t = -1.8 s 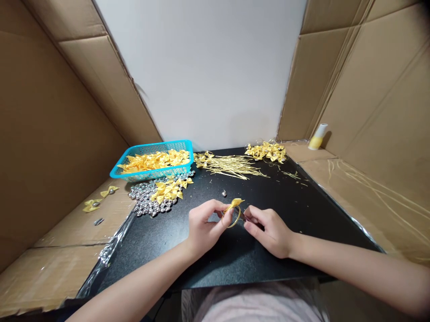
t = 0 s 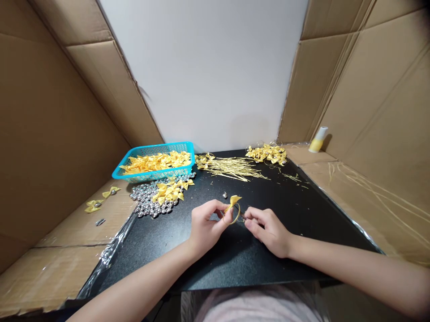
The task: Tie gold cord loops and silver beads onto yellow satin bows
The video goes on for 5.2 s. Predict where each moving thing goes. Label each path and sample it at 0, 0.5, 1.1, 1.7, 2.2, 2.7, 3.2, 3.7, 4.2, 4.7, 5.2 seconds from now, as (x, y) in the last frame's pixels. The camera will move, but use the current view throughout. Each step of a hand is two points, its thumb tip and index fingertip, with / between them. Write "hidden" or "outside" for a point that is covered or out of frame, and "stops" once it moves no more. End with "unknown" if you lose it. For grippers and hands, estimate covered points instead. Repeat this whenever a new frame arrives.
yellow satin bow: (234, 201) (235, 204) (234, 201) (235, 203) (237, 213) (235, 204) (238, 207) (237, 207) (233, 208) (232, 210) (236, 207)
pink thread snips: (246, 218) (246, 216) (250, 210) (249, 205) (257, 206) stops
gold cord: (237, 216) (233, 215) (229, 217) (230, 222) (241, 218) (262, 193) (256, 225) (253, 195) (288, 232) (265, 227) (268, 226)
left hand: (232, 210)/(231, 215) (234, 212)/(231, 218) (235, 206)/(230, 214) (236, 206)/(231, 214) (241, 215)/(238, 219) (236, 211)/(231, 217) (244, 216)/(243, 219) (242, 216)/(238, 224) (223, 203)/(223, 194) (240, 213)/(240, 217) (236, 208)/(236, 213)
right hand: (243, 221)/(251, 229) (244, 222)/(252, 229) (249, 215)/(248, 212) (249, 205)/(249, 205) (244, 210)/(240, 207) (252, 190)/(251, 193) (244, 210)/(243, 209) (253, 192)/(253, 191) (247, 203)/(247, 202) (243, 214)/(242, 213) (244, 211)/(242, 211)

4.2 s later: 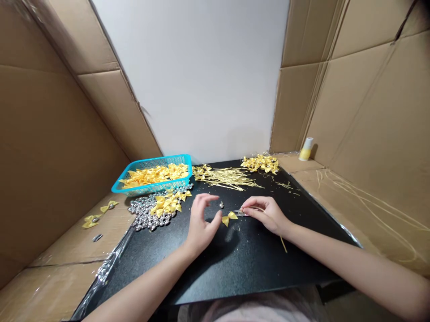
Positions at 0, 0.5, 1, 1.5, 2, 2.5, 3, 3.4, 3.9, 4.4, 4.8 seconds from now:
yellow satin bow: (229, 217) (228, 219) (232, 216) (229, 218) (227, 218) (230, 217) (228, 217) (228, 217) (233, 224) (231, 212) (230, 185)
gold cord: (280, 238) (259, 234) (263, 233) (255, 233) (248, 242) (247, 224) hidden hidden hidden hidden hidden
left hand: (219, 212)/(220, 204) (236, 222)/(236, 226) (232, 217)/(232, 222) (235, 222)/(235, 224) (232, 219)/(234, 223) (228, 220)/(228, 225) (218, 208)/(219, 202) (217, 206)/(219, 202) (235, 223)/(233, 225) (224, 212)/(226, 216) (222, 187)/(228, 193)
right hand: (242, 211)/(242, 211) (238, 222)/(237, 221) (239, 219)/(238, 219) (237, 219)/(235, 217) (236, 222)/(231, 220) (245, 204)/(238, 205) (258, 189)/(253, 179) (239, 220)/(230, 209) (235, 220)/(237, 223) (252, 182)/(251, 192) (236, 187)/(230, 188)

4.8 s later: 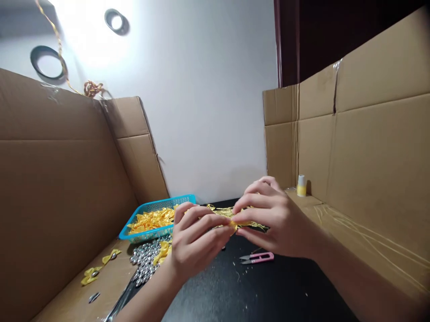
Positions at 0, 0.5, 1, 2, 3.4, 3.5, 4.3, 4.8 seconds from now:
yellow satin bow: (234, 225) (233, 221) (230, 229) (230, 220) (225, 212) (225, 210) (228, 207) (228, 209)
left hand: (228, 227)/(233, 232) (221, 226)/(222, 241) (224, 230)/(226, 241) (219, 219)/(218, 230) (220, 210)/(213, 217) (221, 210)/(214, 217) (222, 209)/(222, 215) (224, 210)/(224, 217)
right hand: (238, 227)/(234, 227) (251, 208)/(251, 214) (238, 233)/(232, 228) (233, 227)/(234, 232) (235, 206)/(232, 211) (232, 209)/(229, 212) (239, 197)/(231, 202) (234, 205)/(233, 209)

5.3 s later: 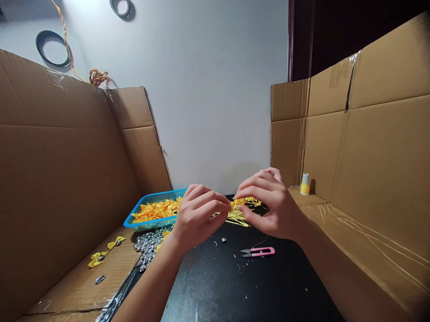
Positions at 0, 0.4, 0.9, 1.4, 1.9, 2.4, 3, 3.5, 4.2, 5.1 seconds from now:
yellow satin bow: (234, 204) (234, 203) (233, 202) (235, 208) (236, 206) (234, 204) (231, 212) (236, 205) (233, 208) (235, 212)
left hand: (229, 206)/(231, 212) (230, 208)/(231, 214) (226, 205)/(228, 213) (232, 215)/(236, 207) (231, 208)/(236, 212) (229, 212)/(234, 204) (228, 198)/(242, 200) (241, 211)/(241, 196) (244, 223)/(241, 198) (240, 221)/(240, 203)
right hand: (241, 200)/(240, 202) (240, 200)/(242, 206) (243, 202)/(238, 202) (240, 203)/(240, 211) (239, 199)/(240, 208) (240, 198)/(238, 206) (239, 206)/(234, 207) (244, 197)/(241, 201) (240, 211)/(242, 217) (240, 208)/(240, 212)

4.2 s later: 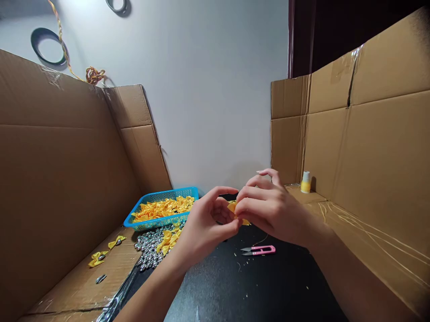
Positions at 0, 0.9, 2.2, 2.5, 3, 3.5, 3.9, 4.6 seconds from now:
left hand: (244, 222)/(241, 197) (240, 220)/(240, 202) (230, 202)/(229, 181) (234, 203)/(233, 186) (234, 202)/(227, 215) stops
right hand: (239, 210)/(242, 216) (240, 207)/(240, 211) (240, 200)/(235, 202) (239, 202)/(235, 202) (242, 201)/(238, 200) (240, 202)/(235, 208) (239, 203)/(234, 209) (254, 184)/(252, 186)

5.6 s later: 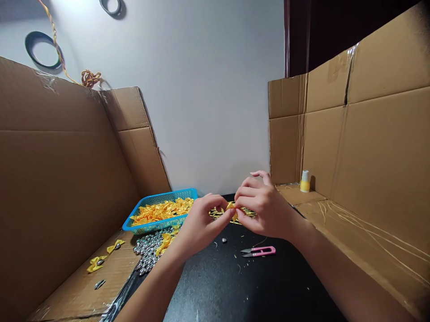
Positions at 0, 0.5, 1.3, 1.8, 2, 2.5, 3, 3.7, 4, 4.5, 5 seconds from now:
yellow satin bow: (232, 207) (236, 208) (235, 207) (234, 207) (237, 208) (243, 211) (239, 208) (235, 203) stops
left hand: (234, 208)/(227, 219) (234, 208)/(228, 218) (234, 207)/(227, 217) (236, 208)/(229, 217) (236, 210)/(231, 218) (232, 210)/(238, 212) (231, 211)/(239, 211) (230, 204)/(230, 208) (234, 208)/(230, 217) (233, 209)/(230, 218) (231, 209)/(224, 219)
right hand: (237, 208)/(239, 212) (243, 196)/(244, 202) (241, 198)/(242, 204) (238, 204)/(241, 210) (241, 197)/(242, 203) (249, 195)/(256, 200) (244, 206)/(248, 215) (245, 198)/(249, 205) (238, 205)/(241, 208) (239, 204)/(241, 209) (246, 200)/(251, 204)

